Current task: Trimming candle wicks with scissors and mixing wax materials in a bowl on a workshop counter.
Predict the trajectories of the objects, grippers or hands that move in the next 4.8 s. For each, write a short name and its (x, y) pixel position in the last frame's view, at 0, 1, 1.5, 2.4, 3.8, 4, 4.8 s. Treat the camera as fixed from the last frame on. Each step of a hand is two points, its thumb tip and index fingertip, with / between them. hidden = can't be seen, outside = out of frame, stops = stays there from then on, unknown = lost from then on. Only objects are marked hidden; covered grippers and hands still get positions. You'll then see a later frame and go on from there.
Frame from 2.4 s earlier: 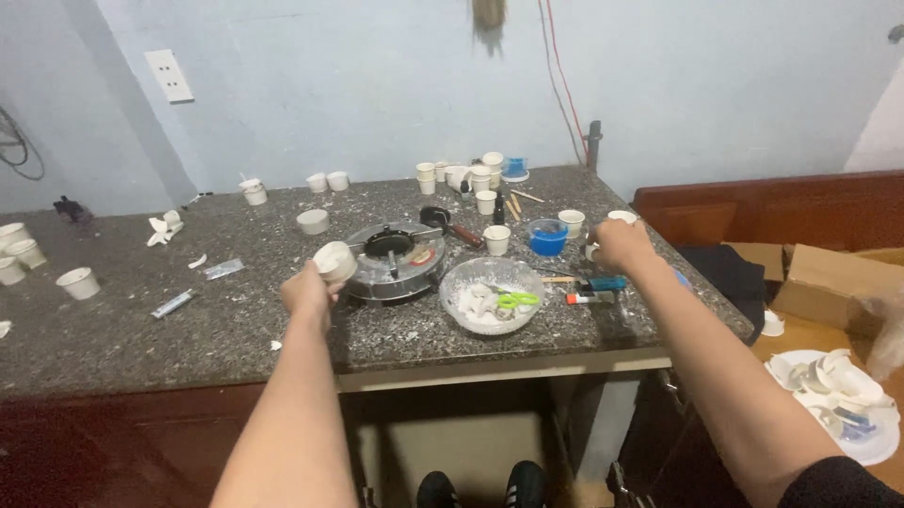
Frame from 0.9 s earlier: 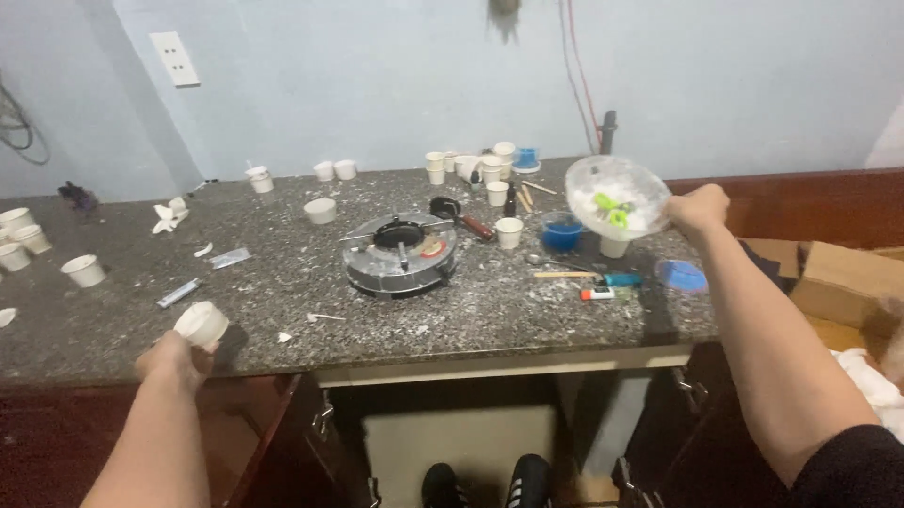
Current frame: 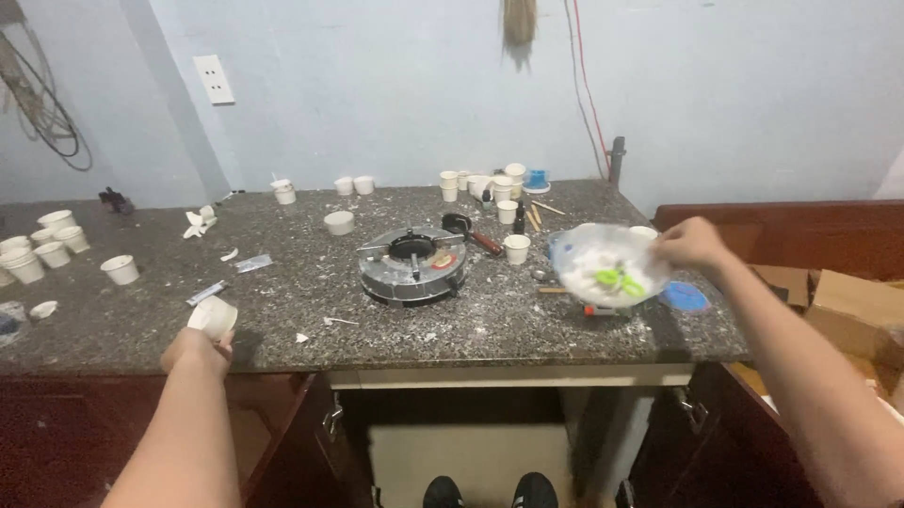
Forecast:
white paper cup with wax residue: (213, 317) (340, 275) (500, 262) (516, 251) (478, 252) (487, 256) (493, 256)
clear plastic bowl of white wax: (607, 265) (529, 299) stops
green-handled scissors: (613, 278) (534, 306) (516, 308) (554, 273) (574, 290) (556, 296) (545, 295)
left hand: (206, 335)/(187, 338) (316, 278)/(318, 284) (493, 255)/(481, 253) (520, 259)/(504, 257) (471, 255)/(463, 255) (477, 252)/(467, 257) (485, 253)/(470, 247)
right hand: (654, 252)/(652, 252) (530, 304)/(542, 303) (522, 308)/(530, 306) (551, 282)/(553, 269) (580, 295)/(573, 278) (567, 298)/(558, 280) (551, 299)/(539, 285)

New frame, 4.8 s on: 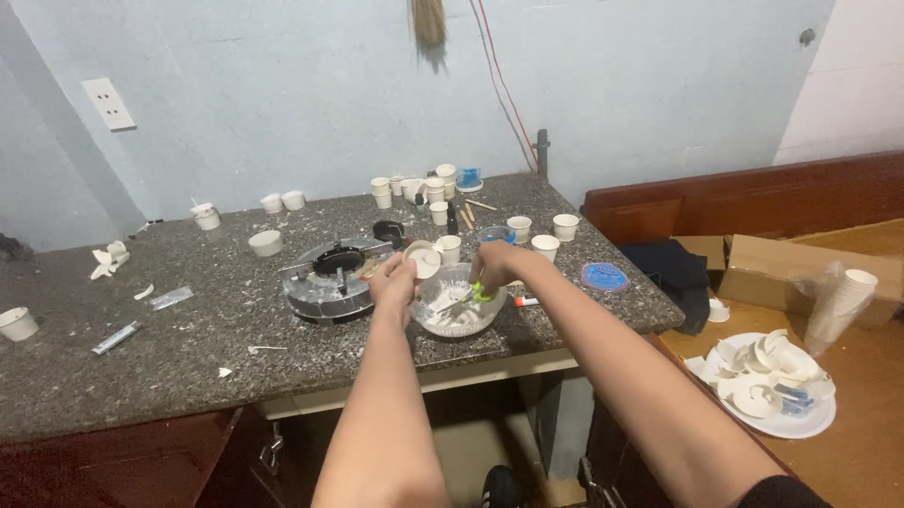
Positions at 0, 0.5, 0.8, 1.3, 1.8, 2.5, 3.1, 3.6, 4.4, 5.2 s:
white paper cup with wax residue: (422, 261) (427, 255) (436, 251) (436, 251) (427, 253) (449, 259) (440, 247) (438, 247) (448, 253) (436, 246)
left hand: (414, 260)/(399, 255) (418, 258)/(405, 254) (435, 260)/(423, 250) (426, 262)/(439, 264) (428, 277)/(431, 274) (434, 260)/(435, 258) (428, 258)/(435, 254) (423, 257)/(421, 253) (424, 251)/(422, 262) (458, 229)/(454, 253)
right hand: (483, 297)/(471, 285) (441, 244)/(447, 252) (449, 242)/(449, 244) (450, 248)/(462, 263) (443, 235)/(452, 254) (453, 244)/(456, 250) (451, 233)/(454, 254) (452, 232)/(450, 244) (454, 235)/(455, 245) (444, 237)/(443, 237)

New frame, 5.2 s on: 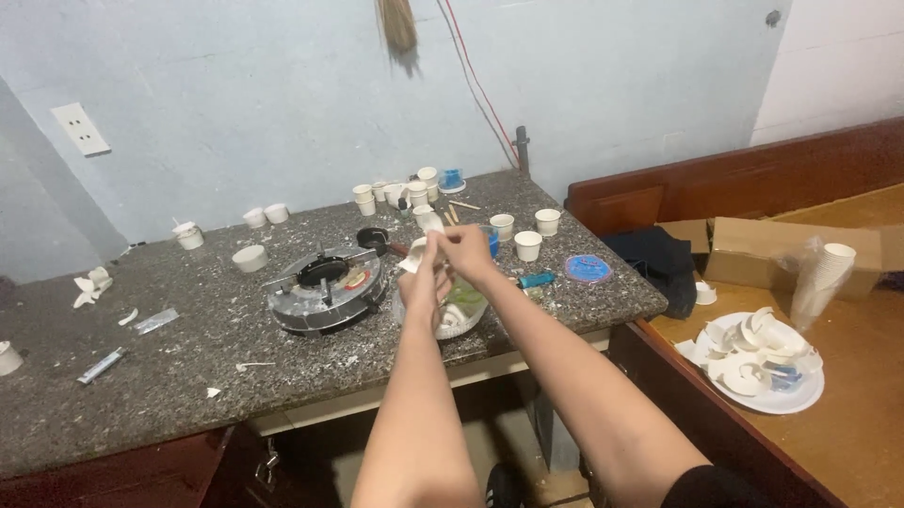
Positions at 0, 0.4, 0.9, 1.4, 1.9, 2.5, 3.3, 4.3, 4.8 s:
white paper cup with wax residue: (421, 250) (417, 253) (419, 250) (432, 238) (437, 233) (444, 241) (425, 256) (429, 254) (438, 256)
left hand: (440, 231)/(439, 255) (436, 245)/(428, 273) (432, 253)/(432, 271) (413, 244)/(414, 247) (415, 249)/(407, 253) (413, 281)/(414, 263) (416, 258)/(419, 274) (427, 255)/(437, 269) (431, 254)/(442, 281)
right hand: (428, 240)/(427, 239) (431, 249)/(428, 246) (423, 249)/(427, 253) (449, 229)/(445, 232) (448, 218)/(449, 218) (458, 234)/(460, 231) (420, 265)/(425, 241) (424, 243)/(449, 249) (438, 245)/(441, 246)

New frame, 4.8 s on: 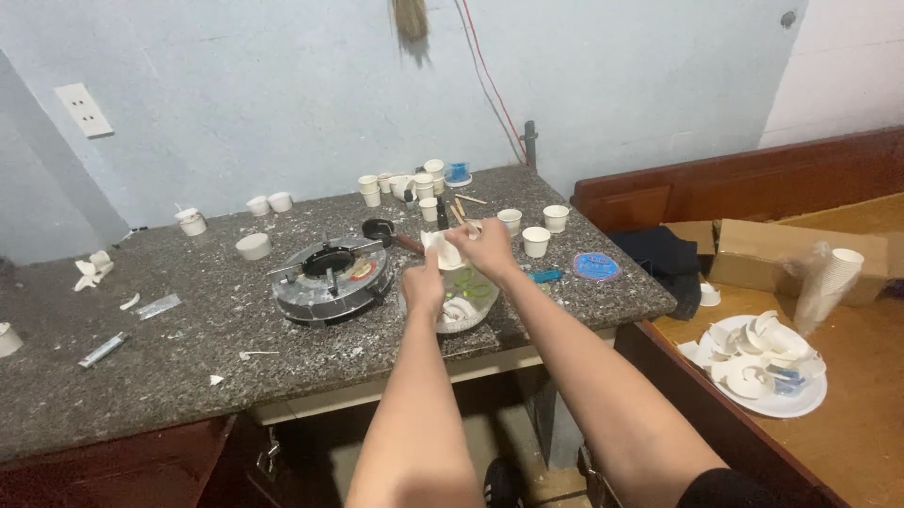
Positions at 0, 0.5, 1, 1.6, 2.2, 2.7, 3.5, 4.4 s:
white paper cup with wax residue: (445, 250) (432, 245) (437, 244) (450, 243) (436, 250) (437, 252) (425, 254) (395, 259)
left hand: (438, 247)/(448, 275) (442, 252)/(452, 275) (419, 257)/(431, 268) (438, 281)/(445, 299) (429, 263)/(430, 272) (432, 267)/(432, 272) (421, 268)/(421, 275) (389, 276)/(381, 291)
right hand: (445, 238)/(448, 240) (431, 241)/(429, 238) (441, 227)/(443, 228) (461, 245)/(462, 229) (436, 258)/(439, 249) (437, 258)/(449, 253) (436, 268)/(440, 270) (446, 248)/(450, 250)

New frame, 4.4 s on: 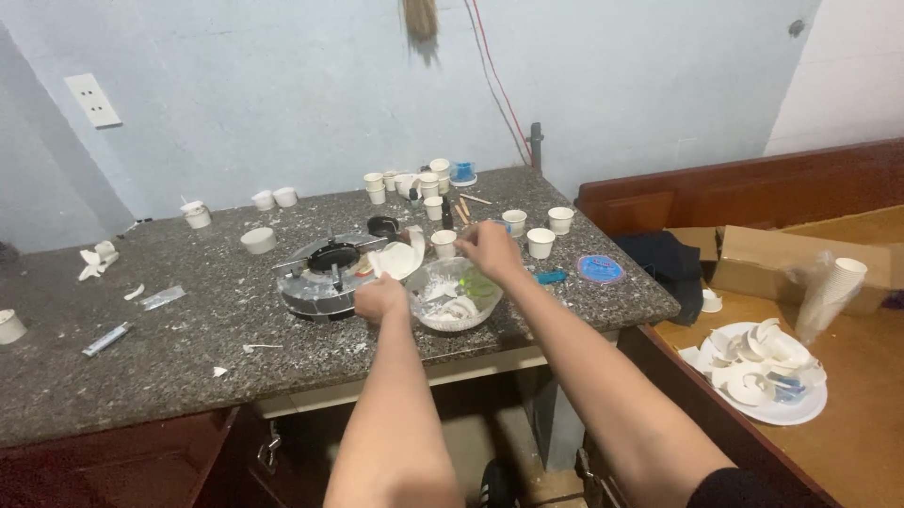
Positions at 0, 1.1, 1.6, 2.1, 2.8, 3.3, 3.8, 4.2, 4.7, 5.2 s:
white paper cup with wax residue: (400, 257) (779, 441) hidden hidden hidden hidden hidden hidden hidden hidden
white wax piece: hidden (396, 262) (482, 257) (476, 256) (445, 262) stops
left hand: (393, 273)/(385, 288) (402, 269)/(399, 247) (480, 273)/(486, 235) (467, 269)/(489, 234) (446, 261)/(440, 256) (445, 259)/(441, 257) (446, 253)/(449, 250) (447, 263)/(447, 259) (433, 264)/(436, 265) (439, 258)/(438, 261)
right hand: (452, 247)/(456, 249) (799, 345)/(804, 325) unknown

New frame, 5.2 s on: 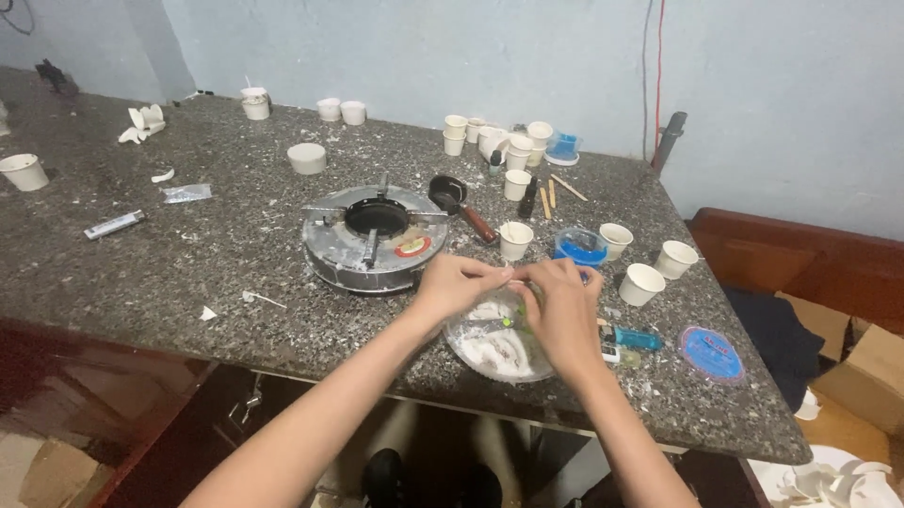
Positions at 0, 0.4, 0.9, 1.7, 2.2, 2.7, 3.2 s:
left hand: (509, 274)/(505, 274) (524, 278)/(515, 267) (484, 207)/(483, 211) (521, 204)/(518, 187) (521, 217)/(531, 210) (531, 170)/(517, 152) (544, 159)/(534, 113)
right hand: (512, 291)/(510, 285) (521, 276)/(522, 275) (534, 302)/(526, 293) (544, 299)/(536, 286) (557, 204)/(524, 216) (594, 151)/(603, 149) (576, 151)/(545, 146)

